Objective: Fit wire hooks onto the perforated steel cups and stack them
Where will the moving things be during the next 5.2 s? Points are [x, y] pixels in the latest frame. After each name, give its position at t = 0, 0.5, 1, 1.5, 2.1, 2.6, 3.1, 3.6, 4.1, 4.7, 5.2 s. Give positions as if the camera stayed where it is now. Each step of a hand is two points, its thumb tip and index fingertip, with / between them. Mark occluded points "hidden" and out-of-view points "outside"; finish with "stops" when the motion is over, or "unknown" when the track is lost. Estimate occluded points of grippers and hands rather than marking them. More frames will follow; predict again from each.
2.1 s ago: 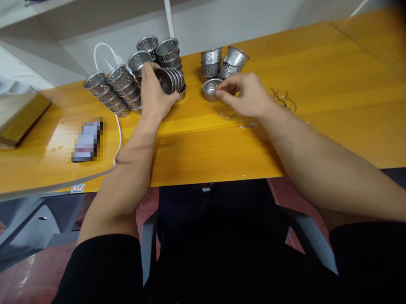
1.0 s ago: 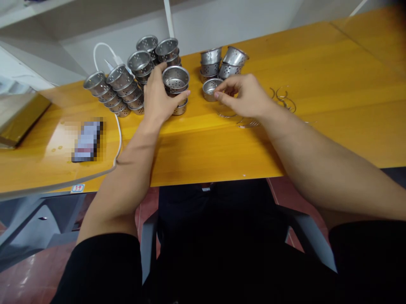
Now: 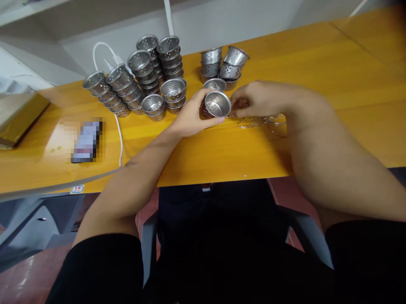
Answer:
perforated steel cup: [217, 105] [208, 100] [205, 101] [203, 99] [205, 100] [204, 100] [208, 100] [206, 100] stops
curved wire hook: hidden [226, 120] [237, 78] [222, 78] [213, 89] [211, 90] [213, 87] [212, 86] [213, 87] [213, 90] [215, 97]
left hand: [223, 121]/[217, 93] [218, 115]/[208, 91] [215, 116]/[205, 91] [212, 115]/[203, 88] [215, 118]/[206, 91] [216, 119]/[205, 89] [214, 112]/[209, 87] [217, 118]/[207, 89] [219, 114]/[207, 90] [220, 118]/[207, 91] [215, 112]/[210, 95]
right hand: [231, 116]/[231, 114] [230, 119]/[232, 120] [237, 88]/[231, 84] [213, 81]/[219, 84] [204, 94]/[204, 93] [203, 94]/[209, 95] [212, 94]/[211, 93] [210, 94]/[211, 94] [206, 93]/[211, 94] [213, 99]/[209, 98] [218, 102]/[216, 100]

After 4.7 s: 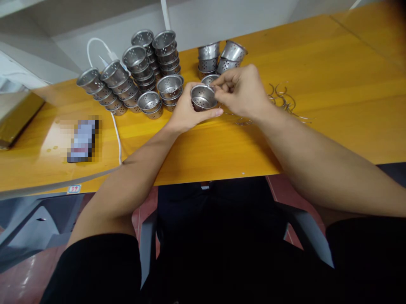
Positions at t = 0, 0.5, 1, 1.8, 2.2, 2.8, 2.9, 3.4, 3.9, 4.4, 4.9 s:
perforated steel cup: [204, 97] [201, 99] [202, 97] [199, 94] [219, 69] [221, 87] [218, 88] stops
perforated steel cup: [209, 81] [209, 81] [209, 81] [209, 81] [209, 81] [202, 84] [199, 85] stops
curved wire hook: [211, 87] [212, 93] [206, 96] [202, 96] hidden hidden hidden hidden hidden hidden hidden
left hand: [218, 115]/[205, 88] [213, 109]/[207, 92] [213, 113]/[205, 88] [214, 108]/[202, 82] [213, 113]/[208, 85] [210, 115]/[211, 104] [210, 116]/[211, 106] [212, 119]/[213, 108] [213, 121]/[215, 110] [185, 89]/[168, 50] [188, 90]/[174, 75]
right hand: [211, 96]/[207, 95] [215, 98]/[213, 97] [199, 102]/[213, 95] [208, 102]/[203, 105] [222, 89]/[230, 85] [224, 97]/[227, 95] [222, 98]/[223, 94] [241, 94]/[229, 98] [229, 112]/[229, 109] [248, 93]/[244, 95] [240, 96]/[235, 97]

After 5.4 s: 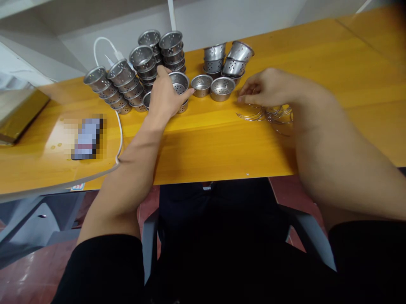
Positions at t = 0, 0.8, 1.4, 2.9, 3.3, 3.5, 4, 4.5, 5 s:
perforated steel cup: [177, 84] [208, 93] [203, 91] [203, 92] [207, 92] [209, 95] [212, 99] [206, 98] [208, 96]
curved wire hook: hidden [245, 114] [250, 100] [236, 81] [229, 75] [218, 83] [216, 88] [217, 95] [215, 96]
left hand: [193, 91]/[179, 72] [216, 109]/[208, 77] [213, 111]/[202, 79] [216, 111]/[206, 79] [215, 106]/[207, 78] [217, 108]/[209, 79] [222, 117]/[212, 86] [215, 111]/[213, 91] [216, 113]/[213, 87]
right hand: [240, 101]/[239, 101] [253, 115]/[251, 118] [253, 105]/[256, 103] [224, 81]/[237, 82] [217, 75]/[228, 79] [209, 85]/[218, 87] [206, 89]/[210, 90] [219, 100]/[219, 97] [213, 102]/[221, 97]

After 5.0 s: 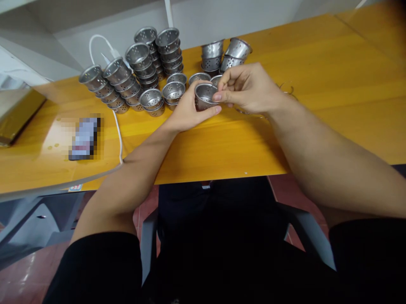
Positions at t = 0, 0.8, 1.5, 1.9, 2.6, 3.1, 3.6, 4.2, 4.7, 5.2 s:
perforated steel cup: [206, 95] [201, 92] [203, 92] [227, 66] [221, 79] stops
perforated steel cup: [173, 92] [173, 92] [173, 92] [173, 92] [173, 92] [176, 91] [180, 91] [180, 77] [209, 96] [208, 96]
left hand: [214, 112]/[211, 85] [211, 107]/[203, 79] [213, 106]/[205, 75] [208, 101]/[201, 69] [207, 96]/[205, 74] [183, 97]/[177, 76] [184, 99]/[173, 82] [190, 93]/[174, 67] [214, 114]/[209, 85] [213, 114]/[208, 86]
right hand: [211, 101]/[219, 95] [211, 100]/[211, 93] [210, 108]/[208, 100] [230, 80]/[229, 74] [224, 91]/[224, 82] [253, 95]/[252, 92] [248, 105]/[248, 104] [247, 115]/[246, 115] [240, 118]/[243, 117] [252, 113]/[251, 114]

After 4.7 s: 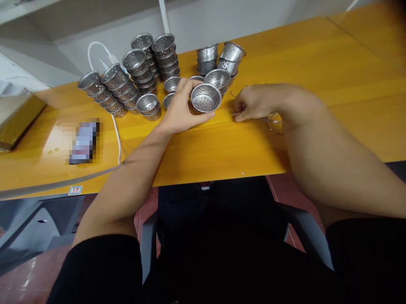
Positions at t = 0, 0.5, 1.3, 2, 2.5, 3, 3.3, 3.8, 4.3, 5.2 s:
perforated steel cup: [205, 99] [204, 99] [204, 97] [199, 92] [198, 90] [197, 92] [198, 90] [200, 93] [198, 92] [202, 95]
curved wire hook: hidden hidden [238, 113] [245, 87] [251, 55] [243, 55] [238, 56] [237, 60] [236, 58] [211, 86]
left hand: [211, 116]/[205, 88] [210, 116]/[204, 89] [213, 112]/[203, 88] [211, 108]/[200, 81] [205, 104]/[198, 78] [208, 111]/[196, 77] [205, 106]/[197, 76] [207, 113]/[200, 81] [212, 107]/[199, 77] [207, 108]/[202, 85]
right hand: [237, 120]/[240, 118] [249, 115]/[248, 116] [239, 115]/[246, 113] [254, 88]/[246, 90] [259, 66]/[255, 63] unknown

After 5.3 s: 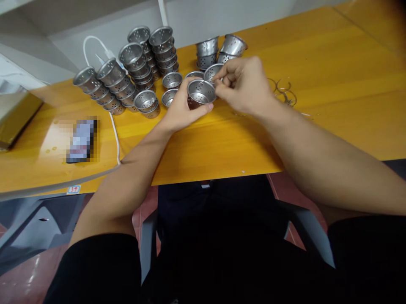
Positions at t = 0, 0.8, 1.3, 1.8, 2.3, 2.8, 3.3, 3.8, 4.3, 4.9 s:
perforated steel cup: [202, 93] [200, 93] [200, 93] [202, 93] [201, 92] [197, 87] [186, 76] [186, 72] [194, 73] [194, 73]
curved wire hook: [211, 82] [209, 83] [205, 87] [207, 92] [204, 94] [202, 90] hidden hidden hidden hidden
left hand: [210, 107]/[201, 81] [214, 112]/[200, 81] [212, 106]/[201, 83] [213, 108]/[206, 82] [212, 108]/[205, 80] [207, 103]/[197, 74] [199, 89]/[182, 60] [185, 86]/[177, 50] [193, 86]/[188, 67] [177, 109]/[173, 89]
right hand: [209, 92]/[213, 89] [198, 91]/[209, 89] [201, 88]/[203, 91] [208, 101]/[216, 92] [204, 103]/[212, 94] [202, 99]/[203, 98] [219, 60]/[226, 59] [218, 58]/[225, 64] [220, 65]/[224, 68] [217, 66]/[225, 67]

